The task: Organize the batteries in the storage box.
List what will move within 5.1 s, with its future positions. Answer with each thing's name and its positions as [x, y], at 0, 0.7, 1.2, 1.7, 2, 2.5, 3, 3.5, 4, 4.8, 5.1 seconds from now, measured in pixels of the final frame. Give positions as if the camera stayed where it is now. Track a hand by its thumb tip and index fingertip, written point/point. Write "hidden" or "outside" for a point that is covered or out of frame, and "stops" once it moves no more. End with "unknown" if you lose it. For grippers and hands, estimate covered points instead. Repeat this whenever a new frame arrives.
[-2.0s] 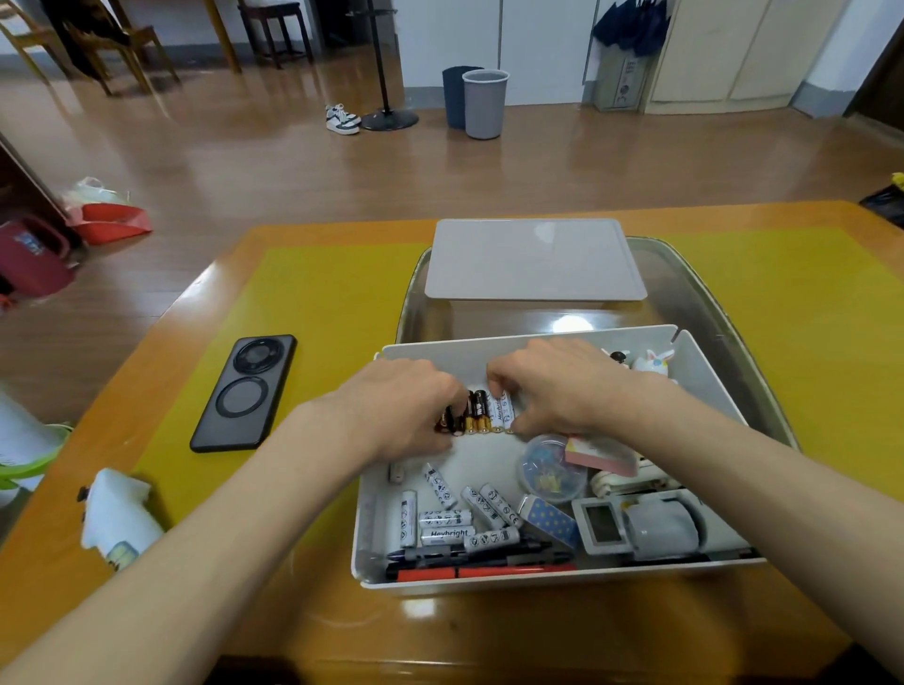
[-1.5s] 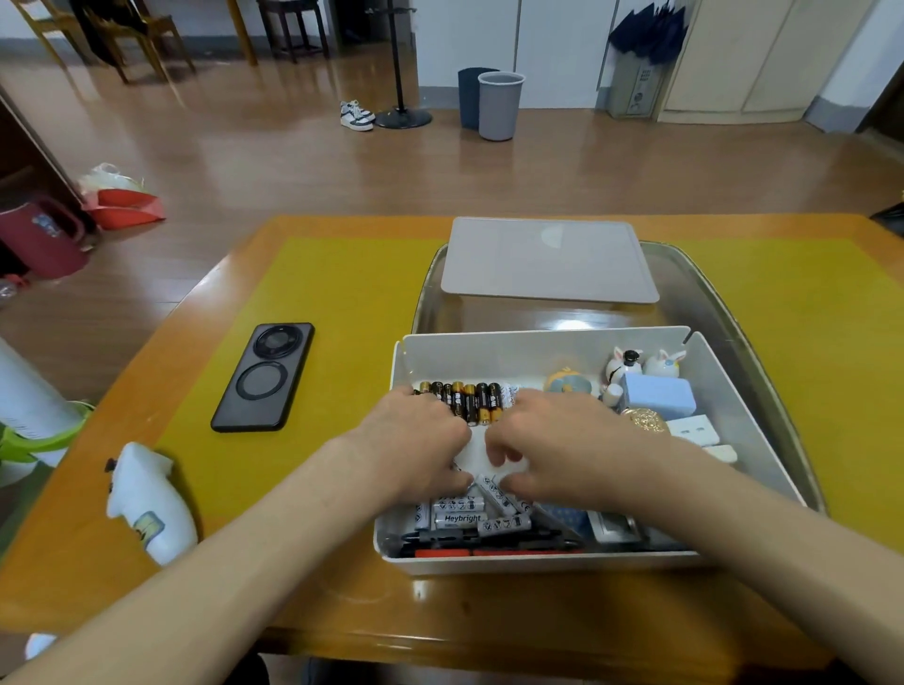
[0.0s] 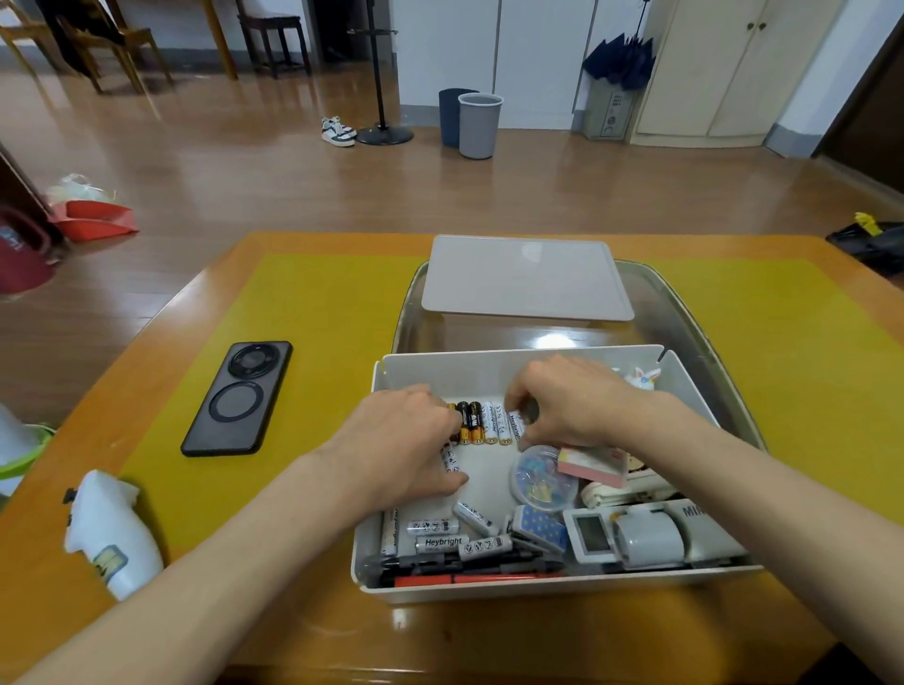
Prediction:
white battery: [449, 458] [517, 424] [505, 420] [505, 420] [505, 420] [505, 420] [505, 420] hidden hidden hidden hidden
white battery: [432, 527] [432, 527] [432, 527] [432, 527] [432, 527] [432, 527] [443, 525] [448, 467] [437, 468] [422, 469] [411, 467]
white battery: [484, 547] [484, 547] [484, 547] [484, 547] [484, 547] [484, 547] [482, 546] [482, 492] [482, 456] [466, 467] [455, 475]
left hand: [476, 468]/[449, 438] [532, 443]/[515, 408] [498, 433]/[497, 396] [406, 426]/[407, 415] [404, 419]/[406, 412] [424, 441]/[413, 417] [441, 507]/[428, 502] [438, 456]/[424, 464] [433, 460]/[427, 447] [418, 489]/[422, 441] [413, 485]/[409, 438]
right hand: [516, 442]/[507, 405] [539, 386]/[542, 382] [537, 411]/[525, 395] [518, 426]/[506, 395] [521, 427]/[510, 403] [503, 415]/[514, 411] [477, 531]/[471, 524] [479, 493]/[473, 480] [472, 455]/[474, 438] [471, 475]/[458, 437] [456, 474]/[446, 456]

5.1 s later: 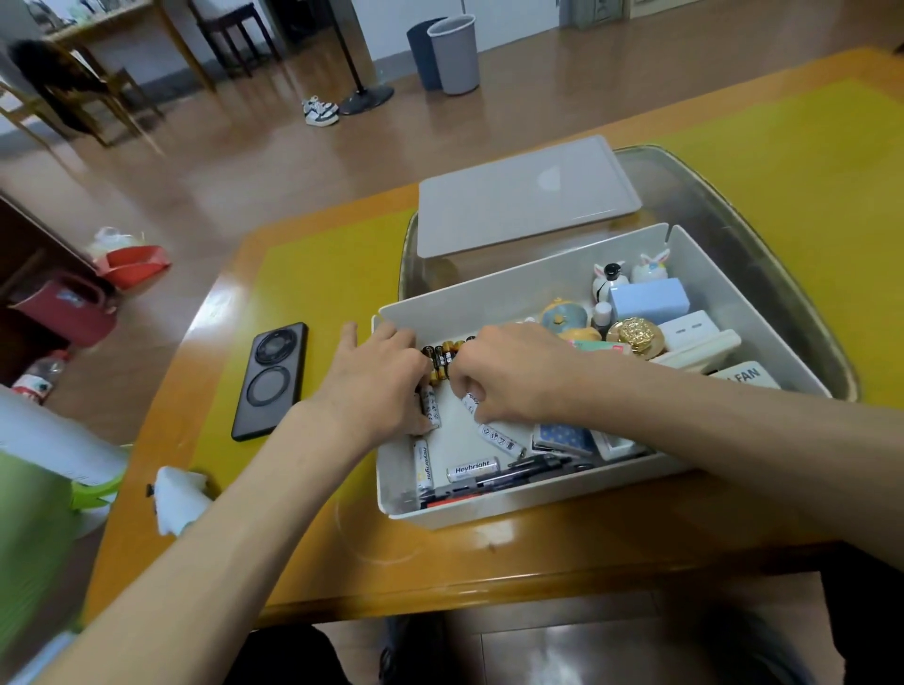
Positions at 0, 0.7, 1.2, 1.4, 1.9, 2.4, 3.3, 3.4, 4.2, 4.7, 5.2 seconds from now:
white battery: [472, 405] [456, 406] [443, 406] [443, 406] hidden hidden hidden hidden hidden hidden hidden
white battery: [500, 441] [475, 422] [449, 404] [449, 404] [449, 404] hidden hidden hidden hidden hidden hidden
white battery: [473, 469] [473, 469] [464, 470] [473, 435] hidden hidden [485, 398] [477, 401] [471, 394] stops
left hand: [435, 423]/[424, 382] [428, 429]/[421, 417] [418, 395]/[424, 391] [424, 418]/[411, 414] [426, 446]/[435, 409] [477, 379]/[469, 360] [474, 428]/[435, 385] [478, 425]/[437, 387] [432, 397]/[432, 380] [425, 396]/[422, 372] [429, 396]/[427, 374]
right hand: [475, 405]/[459, 389] [474, 419]/[462, 405] [461, 458]/[453, 449] [474, 437]/[477, 427] [472, 366]/[488, 369] [512, 327]/[521, 332] [476, 416]/[473, 380] [477, 420]/[473, 381] [475, 401]/[472, 387] [462, 414]/[489, 382] [467, 395]/[499, 365]

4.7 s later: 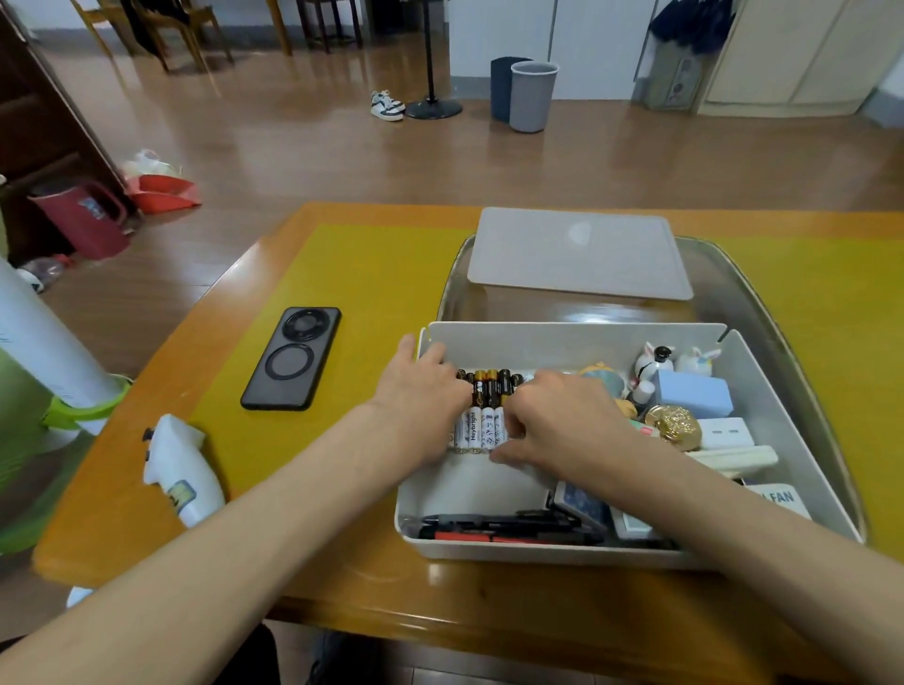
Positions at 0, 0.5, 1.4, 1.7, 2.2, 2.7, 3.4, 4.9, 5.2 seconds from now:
pink eraser: hidden hidden [652, 366] [658, 365] [620, 375] [519, 434] stops
round clear plastic container: [585, 461] [585, 461] [584, 455] [559, 427] stops
blue polka-dot eraser: [581, 506] [581, 506] [581, 506] [581, 506] [581, 506] [581, 506] [581, 506] [566, 467] [577, 469]
left hand: [451, 420]/[453, 396] [456, 421]/[458, 399] [561, 468]/[601, 424] [563, 455]/[568, 404] [524, 453]/[550, 387] [475, 418]/[481, 387] [527, 464]/[518, 405] [493, 513]/[482, 498] [536, 471]/[508, 458]
right hand: [483, 448]/[515, 424] [497, 433]/[532, 412] [615, 368]/[619, 337] [622, 365]/[623, 333] [598, 373]/[595, 357] [496, 411]/[515, 401] [558, 368]/[580, 386] [571, 470]/[575, 450] [586, 456]/[604, 432]

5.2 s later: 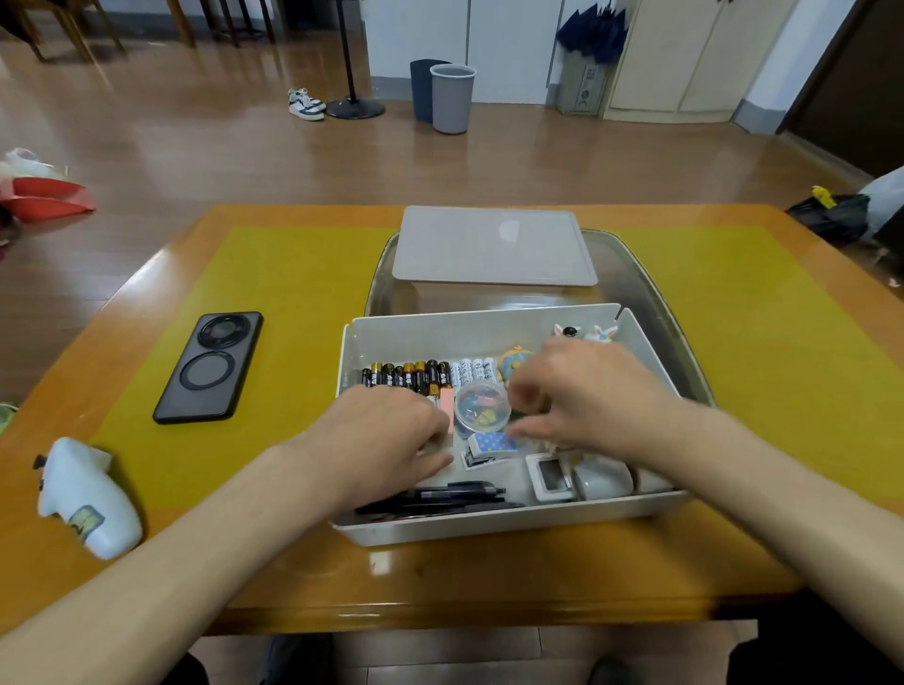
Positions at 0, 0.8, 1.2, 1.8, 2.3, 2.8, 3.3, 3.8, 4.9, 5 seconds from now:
white and gray mini fan: [624, 477] [626, 467] [624, 466] [442, 430] [398, 457] [418, 444] stops
left hand: [460, 449]/[435, 441] [490, 452]/[470, 423] [503, 454]/[488, 427] [367, 358]/[354, 368] [379, 404]/[375, 401] [425, 462]/[417, 426] [485, 455]/[486, 415] [520, 447]/[514, 423] [501, 456]/[487, 427] [504, 451]/[487, 425]
right hand: [504, 430]/[519, 407] [646, 492]/[607, 446] [644, 495]/[617, 448] [439, 451]/[434, 409] [394, 439]/[397, 420] [551, 429]/[549, 429] [608, 441]/[599, 420] [612, 432]/[606, 420] [601, 396]/[614, 395] [597, 388]/[611, 387]

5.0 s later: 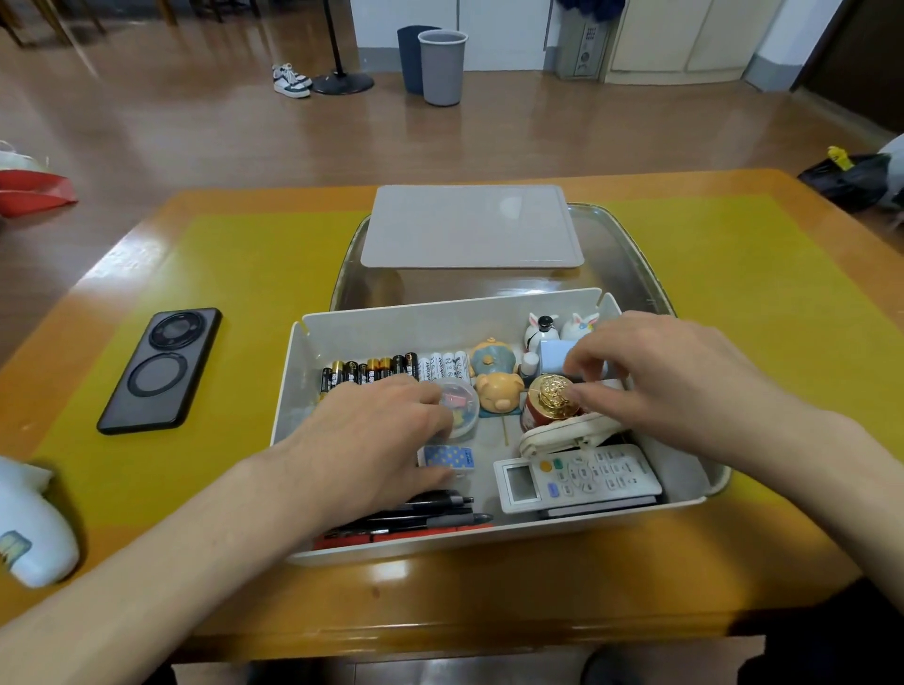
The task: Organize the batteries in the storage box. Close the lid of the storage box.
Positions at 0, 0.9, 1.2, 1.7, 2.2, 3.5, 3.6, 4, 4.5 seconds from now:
gray storage box lid: [470, 226] [470, 226] [470, 226] [470, 226] [470, 226] [470, 225] [469, 227] [468, 186] [491, 260]
red pen: [403, 534] [403, 534] [423, 530] [410, 498] [392, 510] stops
left hand: [465, 461]/[449, 431] [428, 438]/[413, 431] [389, 529]/[389, 510] [387, 503]/[360, 481] [387, 410]/[351, 419] [385, 252]/[367, 252] [385, 249]/[368, 252] [339, 180]/[335, 202] [261, 266]/[228, 331]
right hand: [565, 390]/[583, 387] [516, 400]/[521, 379] [475, 492]/[478, 471] [494, 448]/[501, 453] [530, 437]/[540, 442] [547, 238]/[566, 240] [551, 242]/[570, 239] [579, 200]/[592, 201] [687, 257]/[668, 249]

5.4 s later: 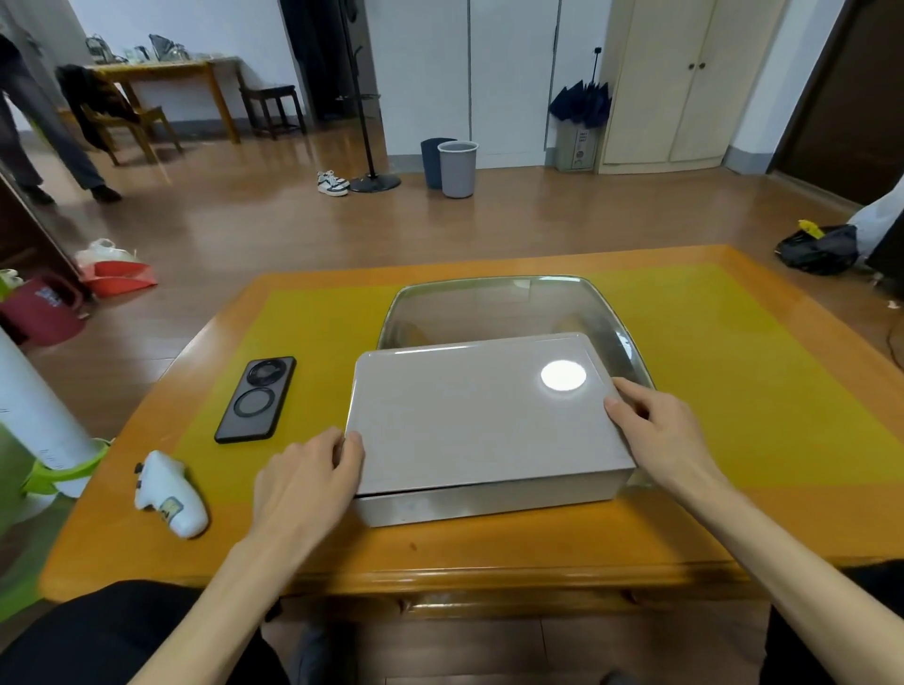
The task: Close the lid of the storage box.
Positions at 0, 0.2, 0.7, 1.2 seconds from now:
left hand: [351, 430]/[331, 474] [347, 433]/[331, 480] [354, 438]/[329, 480] [367, 417]/[385, 403]
right hand: [611, 392]/[595, 385] [607, 386]/[590, 385] [604, 394]/[608, 405] [608, 390]/[595, 371]

